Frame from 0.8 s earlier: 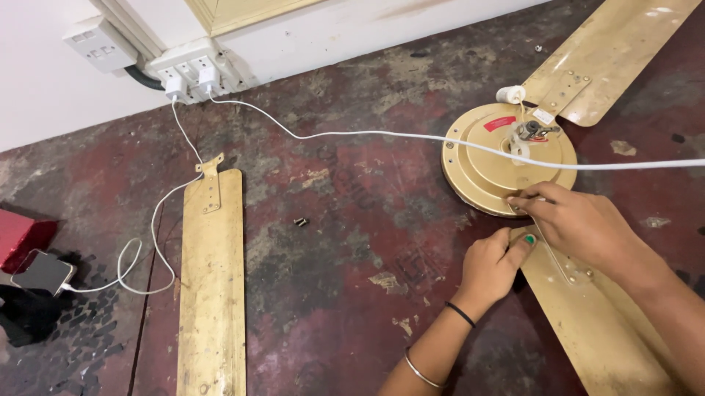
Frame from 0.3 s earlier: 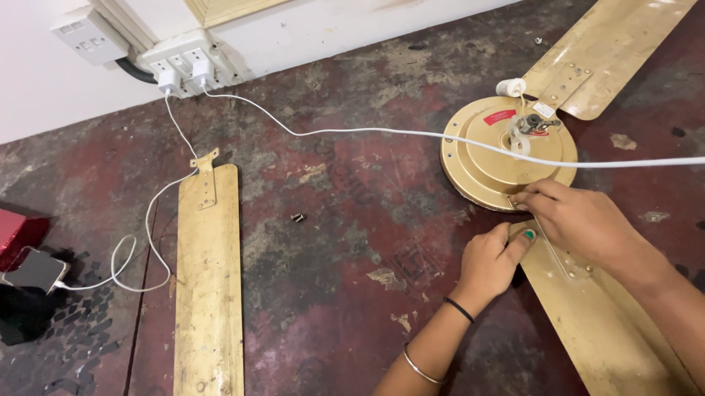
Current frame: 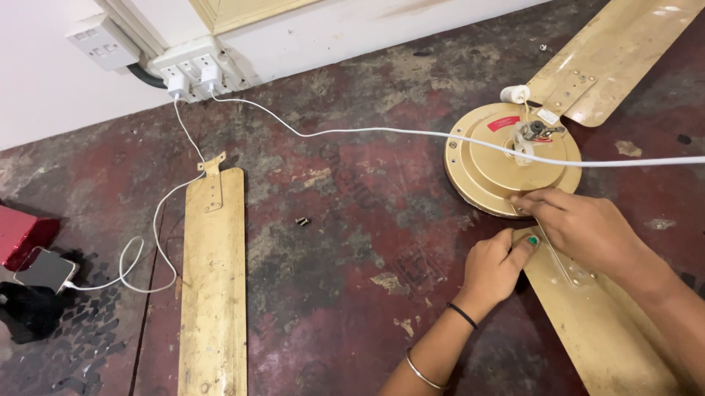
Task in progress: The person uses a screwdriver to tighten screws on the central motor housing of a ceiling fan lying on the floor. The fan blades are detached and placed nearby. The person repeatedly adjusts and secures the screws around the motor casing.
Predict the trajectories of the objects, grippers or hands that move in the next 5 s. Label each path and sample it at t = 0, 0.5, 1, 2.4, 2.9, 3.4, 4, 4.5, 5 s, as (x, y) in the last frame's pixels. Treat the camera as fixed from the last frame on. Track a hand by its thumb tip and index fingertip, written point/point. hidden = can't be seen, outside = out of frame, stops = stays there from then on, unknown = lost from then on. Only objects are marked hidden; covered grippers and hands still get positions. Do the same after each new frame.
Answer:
right hand: (536, 219)/(519, 202) (540, 220)/(519, 206) (541, 219)/(522, 208) (543, 216)/(521, 205) (539, 221)/(524, 207) (519, 222)/(530, 218) (546, 214)/(543, 196) (542, 223)/(533, 197) (540, 222)/(524, 200)

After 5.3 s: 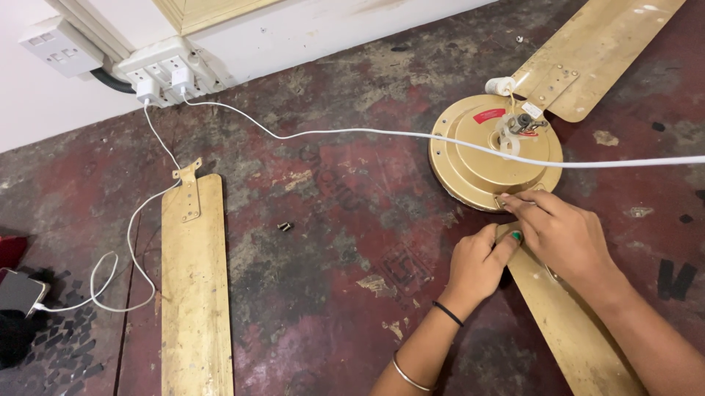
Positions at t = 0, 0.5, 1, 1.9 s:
left hand: (515, 235)/(507, 239) (475, 204)/(471, 224) (464, 187)/(458, 198) (467, 188)/(460, 201)
right hand: (520, 215)/(504, 196) (522, 215)/(508, 199) (562, 221)/(563, 206) (545, 339)/(548, 319)

